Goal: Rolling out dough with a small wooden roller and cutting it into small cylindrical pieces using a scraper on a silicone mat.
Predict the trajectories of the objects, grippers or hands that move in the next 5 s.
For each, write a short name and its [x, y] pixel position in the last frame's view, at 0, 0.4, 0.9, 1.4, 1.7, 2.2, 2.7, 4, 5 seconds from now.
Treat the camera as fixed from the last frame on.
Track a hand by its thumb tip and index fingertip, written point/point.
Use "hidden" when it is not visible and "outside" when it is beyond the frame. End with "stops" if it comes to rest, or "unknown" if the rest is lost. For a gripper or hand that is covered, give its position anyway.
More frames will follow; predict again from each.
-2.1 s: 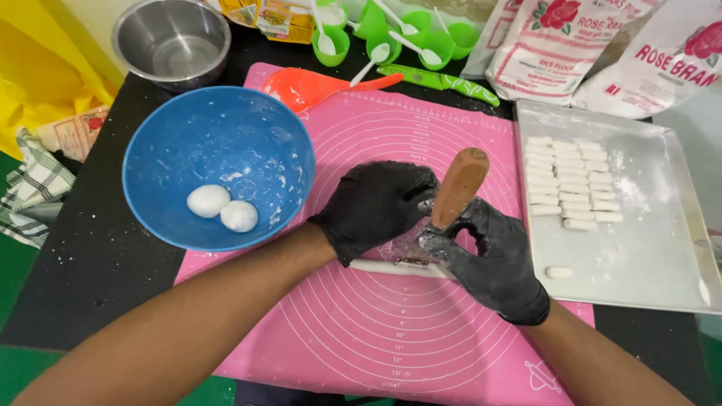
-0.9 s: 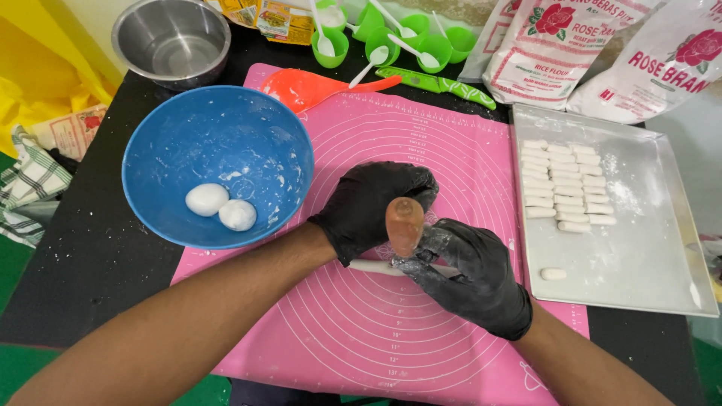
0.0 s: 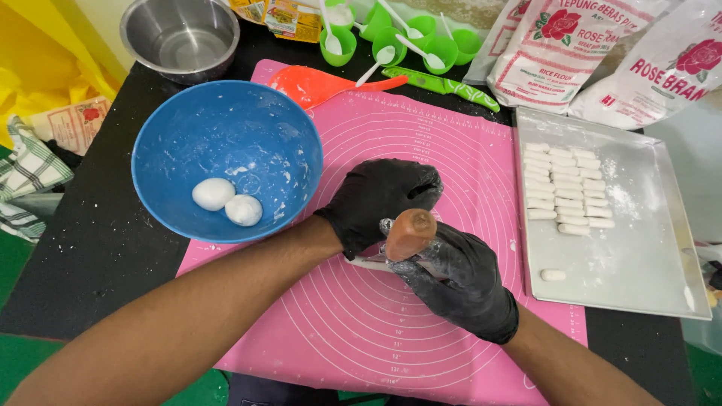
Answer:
wooden-handled metal scraper: [402, 244] [391, 245] [386, 248] [369, 254] [365, 257] [412, 237] [460, 236] [443, 244] [398, 242]
left hand: [441, 198]/[434, 190] [445, 198]/[433, 194] [447, 199]/[432, 199] [441, 197]/[427, 197] [431, 193]/[418, 201] [429, 198]/[409, 205] [438, 197]/[422, 199] [439, 178]/[437, 184] [438, 182]/[429, 185]
right hand: [397, 259]/[411, 241] [397, 262]/[408, 244] [397, 265]/[408, 245] [379, 270]/[392, 247] [384, 272]/[388, 252] [407, 257]/[438, 230] [431, 250]/[454, 215] [400, 253]/[414, 220] [373, 259]/[382, 237]

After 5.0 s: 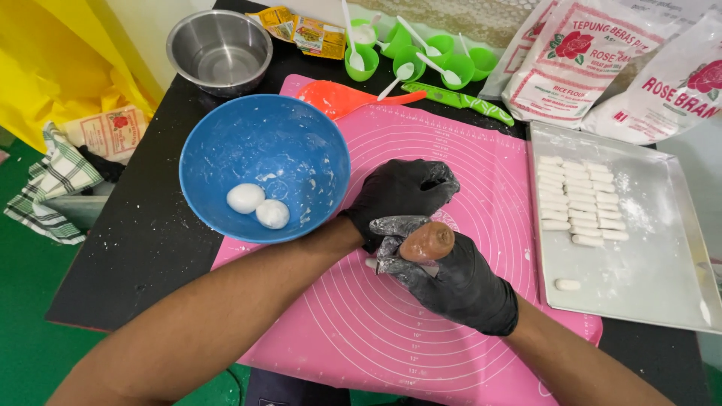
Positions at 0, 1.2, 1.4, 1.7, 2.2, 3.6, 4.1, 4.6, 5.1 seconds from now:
wooden-handled metal scraper: [415, 248] [417, 253] [426, 260] [434, 221] [476, 217] [446, 249] stops
right hand: [390, 264]/[400, 243] [400, 271]/[410, 251] [416, 271]/[423, 255] [412, 243]/[428, 233] [441, 221]/[459, 201] [421, 263]/[432, 240] [416, 265]/[429, 240] [412, 267]/[426, 241] [427, 271]/[438, 248]

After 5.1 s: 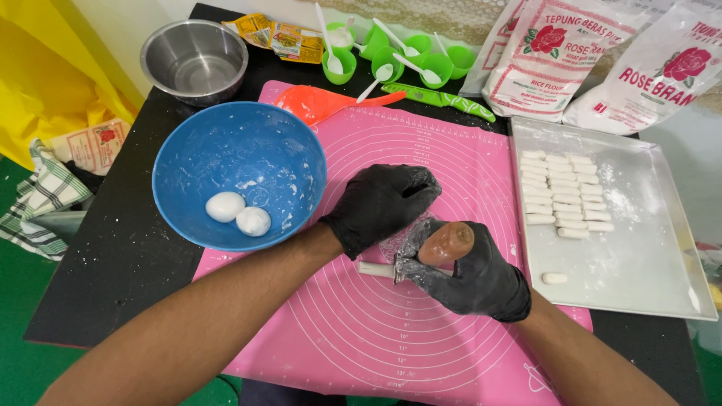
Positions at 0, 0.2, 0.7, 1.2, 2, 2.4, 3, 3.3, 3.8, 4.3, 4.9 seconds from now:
wooden-handled metal scraper: [433, 251] [428, 255] [425, 257] [424, 252] [466, 225] [483, 244] [471, 259] [468, 261] [476, 254] [467, 262] [461, 261]
right hand: [415, 272]/[424, 249] [403, 274]/[408, 256] [401, 276]/[405, 266] [405, 268]/[415, 249] [432, 251]/[444, 232] [447, 267]/[456, 251] [456, 266]/[461, 255] [454, 268]/[459, 255] [454, 266]/[458, 252] [448, 267]/[452, 251] [445, 266]/[448, 249]

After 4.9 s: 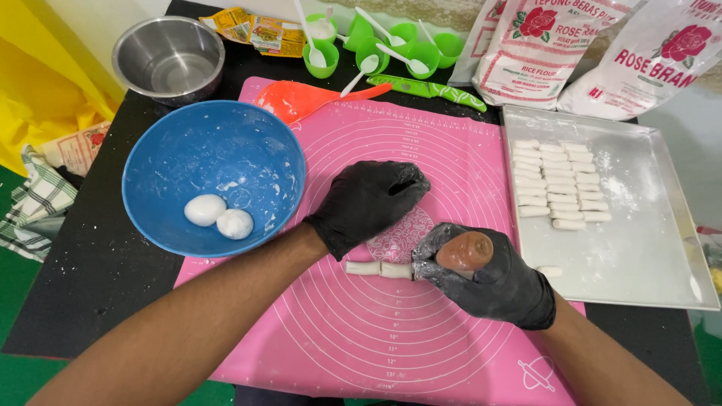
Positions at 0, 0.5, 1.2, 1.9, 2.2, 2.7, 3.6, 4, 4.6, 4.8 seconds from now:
wooden-handled metal scraper: [453, 257] [491, 225] [482, 254] [483, 256] [482, 257] [485, 256] [481, 258] [481, 260] stops
right hand: [437, 262]/[440, 245] [447, 250]/[455, 231] [449, 267]/[450, 251] [447, 267]/[448, 252] [448, 268]/[448, 254] [449, 267]/[449, 252] [448, 272]/[449, 257] stops

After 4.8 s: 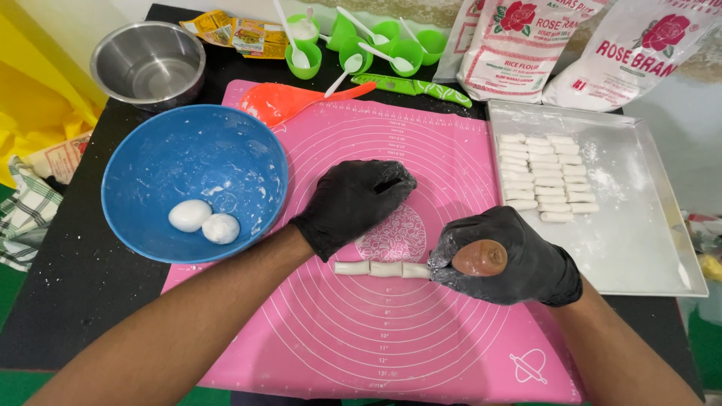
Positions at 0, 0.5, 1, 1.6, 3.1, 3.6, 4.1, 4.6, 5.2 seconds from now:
wooden-handled metal scraper: [468, 261] [468, 252] [499, 224] [503, 242] [508, 253] [514, 218] [514, 212] [481, 211] [481, 208]
small white dough offcut: hidden hidden hidden hidden hidden [469, 265] [439, 235] hidden hidden
left hand: [412, 183]/[409, 180] [413, 182]/[409, 180] [409, 184]/[407, 188] [407, 184]/[407, 188] [406, 184]/[406, 188] [408, 184]/[407, 187] [407, 184]/[406, 188] [408, 182]/[406, 177] [387, 197]/[385, 176]
right hand: [438, 272]/[441, 258] [439, 269]/[441, 255] [467, 254]/[462, 240] [482, 273]/[471, 260] [487, 285]/[471, 272] [487, 246]/[472, 235] [481, 243]/[469, 231] [441, 228]/[434, 214] [443, 224]/[442, 218]

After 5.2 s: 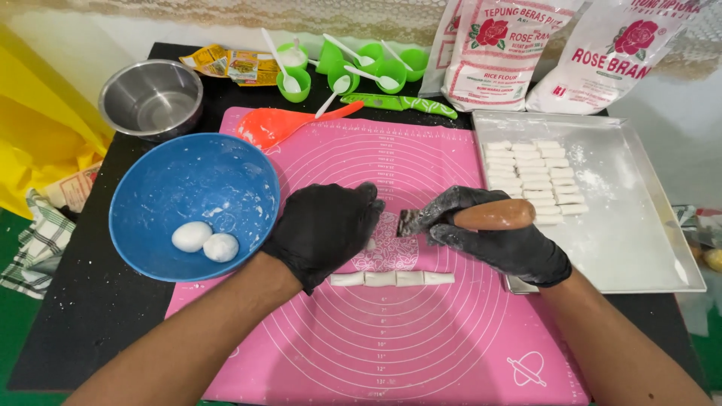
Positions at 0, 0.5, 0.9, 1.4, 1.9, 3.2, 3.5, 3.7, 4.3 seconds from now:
wooden-handled metal scraper: [463, 218] [457, 222] [458, 212] [475, 176] [477, 170] [456, 196] [450, 208] [464, 182] [465, 178]
left hand: [374, 212]/[372, 192] [392, 217]/[394, 196] [387, 249]/[389, 222] [365, 212]/[382, 194] [380, 212]/[381, 194] [396, 231]/[398, 193] stops
right hand: [427, 235]/[426, 229] [437, 236]/[437, 233] [421, 226]/[426, 219] [439, 200]/[451, 182] [455, 184]/[465, 176] [442, 213]/[447, 205] [435, 221]/[440, 210] [448, 195]/[454, 191] [453, 193]/[453, 188]

